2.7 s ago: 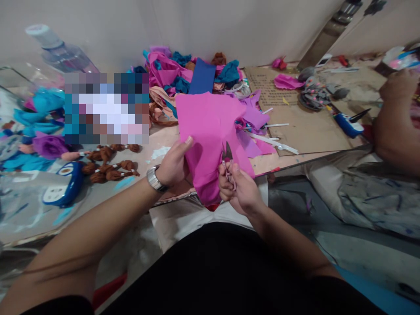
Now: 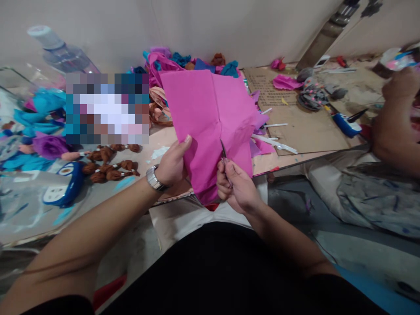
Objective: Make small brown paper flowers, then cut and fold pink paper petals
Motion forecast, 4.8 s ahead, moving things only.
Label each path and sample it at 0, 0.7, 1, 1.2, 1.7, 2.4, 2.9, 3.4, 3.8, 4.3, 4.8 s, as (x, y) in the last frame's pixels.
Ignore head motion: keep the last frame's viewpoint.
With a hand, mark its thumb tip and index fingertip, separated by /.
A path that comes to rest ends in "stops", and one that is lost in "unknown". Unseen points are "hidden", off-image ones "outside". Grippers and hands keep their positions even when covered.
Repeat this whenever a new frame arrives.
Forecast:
pink paper sheet: (210, 129) (211, 131) (212, 133) (212, 133) (209, 135) (211, 136) (211, 137) (210, 141) (213, 140) stops
left hand: (192, 130)/(196, 138) (194, 133)/(195, 138) (194, 136)/(198, 139) (194, 136)/(199, 139) (190, 129)/(195, 131) (195, 134)/(198, 137) (194, 135)/(198, 137) (196, 133)/(199, 137) (198, 136)/(200, 140) (198, 136)/(201, 139) unknown

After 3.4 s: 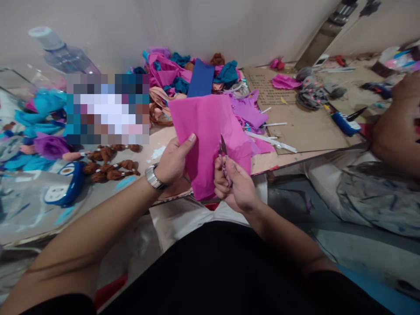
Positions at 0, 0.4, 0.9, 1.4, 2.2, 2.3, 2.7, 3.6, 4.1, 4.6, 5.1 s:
small pink-handled scissors: (224, 157) (224, 156) (225, 156) (227, 153) (226, 152) (226, 152) (228, 150) (229, 147) (228, 148) (230, 147) (233, 143)
pink paper sheet: (210, 140) (213, 140) (213, 140) (215, 141) (218, 142) (218, 142) (218, 142) (221, 144) stops
right hand: (226, 156)/(218, 167) (226, 154)/(219, 167) (225, 156)/(222, 168) (229, 153)/(221, 165) (225, 150)/(223, 163) (226, 151)/(223, 163) (228, 148)/(222, 161) (229, 146)/(221, 156) (227, 146)/(223, 159) (230, 146)/(224, 158) (232, 135)/(223, 151)

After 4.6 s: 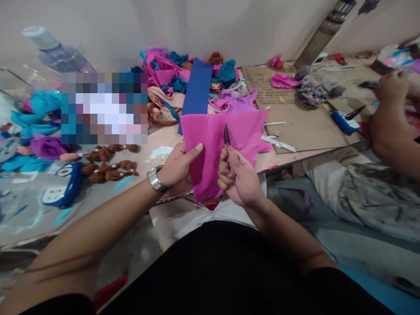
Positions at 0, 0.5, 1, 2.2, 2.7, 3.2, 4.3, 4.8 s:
small pink-handled scissors: (228, 147) (231, 142) (220, 129) (202, 111) (253, 75) (264, 45) (214, 102) (188, 30)
pink paper sheet: (219, 144) (220, 146) (210, 143) (240, 156) (240, 156) (240, 156) (228, 144) (196, 121)
pink paper strip: hidden hidden hidden (185, 141) (213, 99) (223, 57) (191, 53) (191, 53)
left hand: (202, 144)/(202, 152) (204, 146)/(205, 154) (198, 136)/(201, 139) (151, 106)/(172, 109) (191, 128)/(186, 122) (191, 130)/(185, 122) (199, 138)/(199, 133) (203, 141)/(205, 134)
right hand: (228, 146)/(222, 158) (229, 135)/(222, 151) (219, 119)/(214, 139) (184, 117)/(202, 112) (242, 88)/(247, 78) (244, 20)/(252, 38) (212, 119)/(216, 111) (175, 63)/(190, 58)

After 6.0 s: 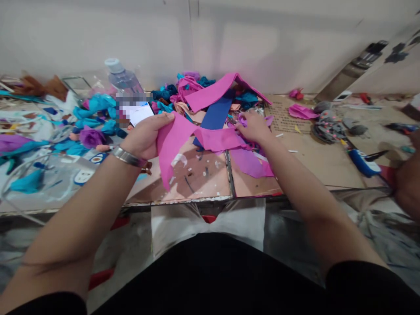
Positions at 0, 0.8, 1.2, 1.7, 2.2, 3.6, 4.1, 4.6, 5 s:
pink paper sheet: (194, 136) (204, 135) (204, 111) (190, 161) (189, 158) (189, 157) (195, 150) (170, 145) (166, 150)
left hand: (175, 114)/(179, 119) (194, 150)/(191, 145) (161, 149)/(160, 156) (154, 175)/(158, 163) unknown
right hand: (237, 125)/(237, 120) (191, 131)/(199, 121) (252, 75)/(264, 71) (231, 151)/(236, 146) (234, 157)/(234, 150) (230, 156)/(230, 152) (240, 137)/(244, 143) (230, 142)/(234, 150) (223, 144)/(226, 149)

